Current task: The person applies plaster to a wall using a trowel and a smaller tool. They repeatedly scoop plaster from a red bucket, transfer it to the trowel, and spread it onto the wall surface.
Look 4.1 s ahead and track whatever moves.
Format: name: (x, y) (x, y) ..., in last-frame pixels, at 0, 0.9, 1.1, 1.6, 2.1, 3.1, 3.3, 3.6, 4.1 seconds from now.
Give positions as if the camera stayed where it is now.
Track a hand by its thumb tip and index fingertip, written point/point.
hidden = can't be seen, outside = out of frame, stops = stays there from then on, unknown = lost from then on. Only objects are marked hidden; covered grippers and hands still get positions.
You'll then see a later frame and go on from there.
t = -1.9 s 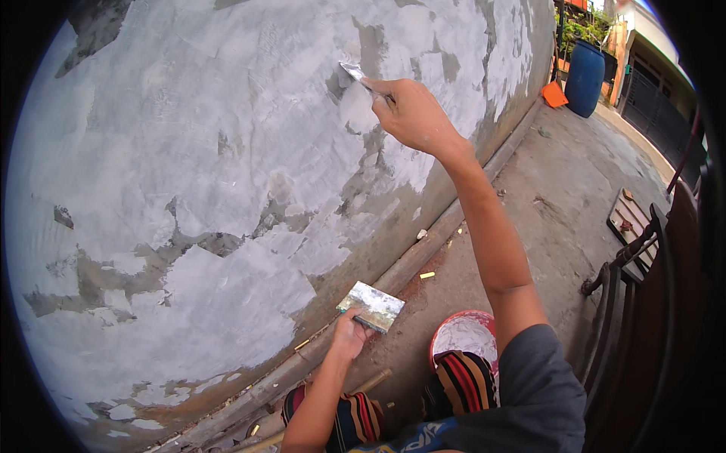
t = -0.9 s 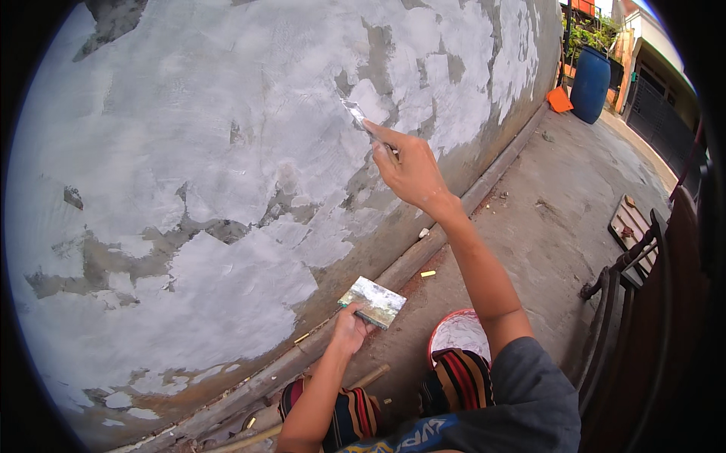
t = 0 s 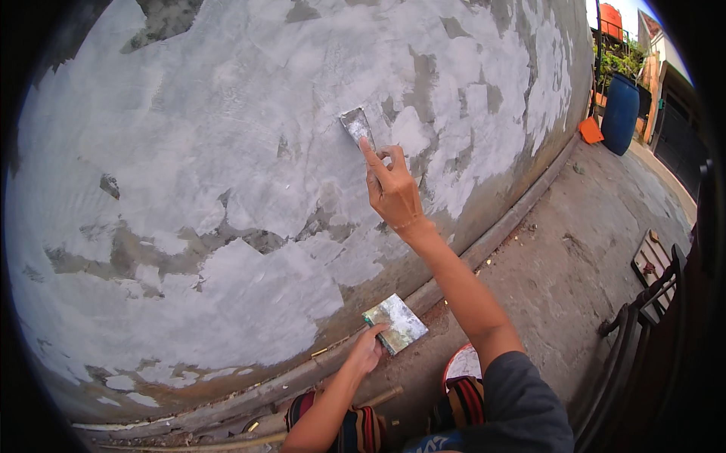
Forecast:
narrow putty knife with wooden handle: (364, 140) (367, 145) (368, 146) (382, 89) (369, 138) (431, 294) (488, 316) (511, 346) (474, 352)
wide metal scraper trowel with green grip: (395, 324) (393, 322) (394, 322) (396, 322) (396, 323) (381, 322) (383, 324) (410, 332) (439, 341)
left hand: (386, 325)/(390, 320) (384, 324)/(388, 320) (384, 323)/(388, 319) (385, 323)/(390, 319) (385, 322)/(391, 319) (371, 317)/(379, 314) (372, 322)/(378, 318) (403, 327)/(404, 317) (434, 335)/(439, 324)
right hand: (373, 172)/(365, 137) (377, 179)/(367, 145) (378, 179)/(369, 147) (386, 119)/(381, 88) (378, 168)/(367, 140) (440, 305)/(434, 289) (493, 326)/(488, 319) (513, 345)/(505, 346) (478, 347)/(474, 356)

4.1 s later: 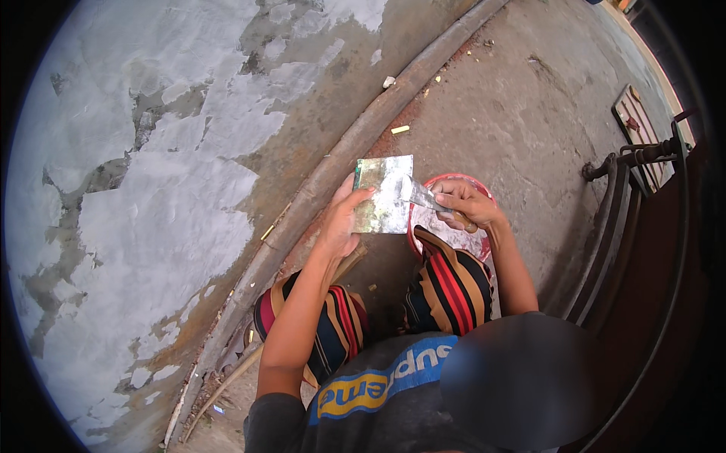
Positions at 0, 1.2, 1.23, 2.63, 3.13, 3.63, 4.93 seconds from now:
narrow putty knife with wooden handle: (434, 203) (430, 204) (432, 206) (422, 188) (404, 199) (388, 217) (502, 221)
wide metal scraper trowel with green grip: (382, 195) (381, 202) (381, 204) (357, 214) (355, 214) (353, 207) (314, 201)
left hand: (372, 189)/(379, 170) (371, 198)/(379, 182) (371, 199)/(379, 184) (352, 204)/(353, 180) (351, 205)/(354, 183) (342, 198)/(340, 181) (305, 193)/(317, 193)
right hand: (438, 197)/(435, 208) (446, 221)/(426, 203) (446, 222)/(426, 204) (426, 182)/(447, 179) (406, 194)/(423, 193) (388, 210)/(403, 212) (491, 226)/(490, 230)

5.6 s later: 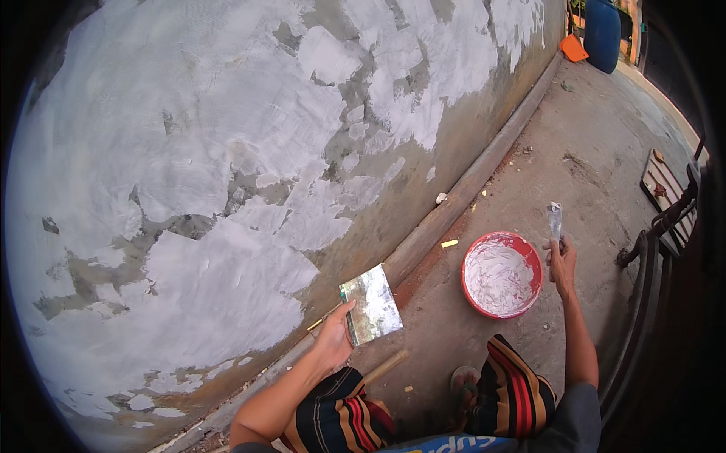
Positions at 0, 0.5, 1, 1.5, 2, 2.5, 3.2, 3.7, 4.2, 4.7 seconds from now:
narrow putty knife with wooden handle: (555, 236) (424, 158) (394, 203) (377, 189) (384, 182) (393, 177) (424, 196) (383, 182) (364, 196) (369, 196)
wide metal scraper trowel with green grip: (371, 306) (344, 316) (330, 345) (330, 345) (329, 347) (326, 345) (323, 345) (324, 345) (328, 343) (328, 341)
left hand: (355, 300)/(371, 299) (321, 318)/(342, 311) (303, 345)/(323, 337) (303, 346)/(319, 337) (303, 349)/(319, 340) (299, 347)/(315, 337) (297, 346)/(310, 336) (297, 346)/(309, 335) (299, 343)/(312, 333) (301, 342)/(315, 333)
right hand: (550, 240)/(549, 237) (426, 172)/(421, 146) (395, 215)/(395, 192) (383, 215)/(380, 188) (386, 209)/(387, 182) (407, 195)/(397, 177) (424, 195)/(422, 180) (377, 202)/(384, 178) (367, 214)/(370, 188) (375, 215)/(378, 187)

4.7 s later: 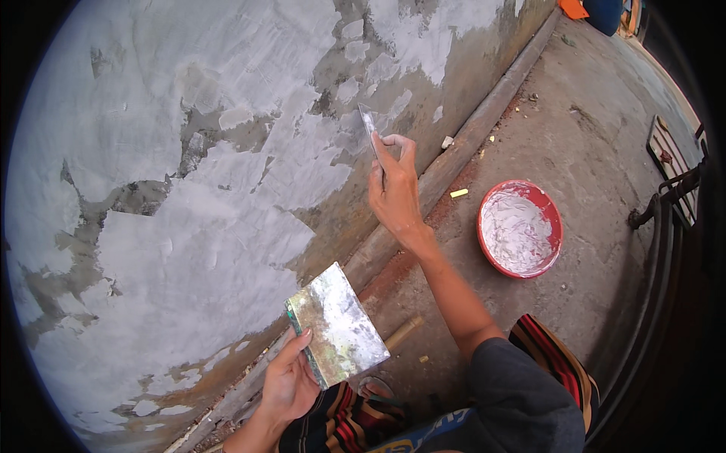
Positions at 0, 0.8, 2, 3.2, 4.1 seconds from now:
narrow putty knife with wooden handle: (373, 136) (418, 100) (355, 131) (393, 121) (386, 125)
right hand: (382, 160)/(383, 124) (419, 119)/(412, 95) (350, 172)/(355, 138) (388, 145)/(386, 116) (404, 159)/(388, 128)

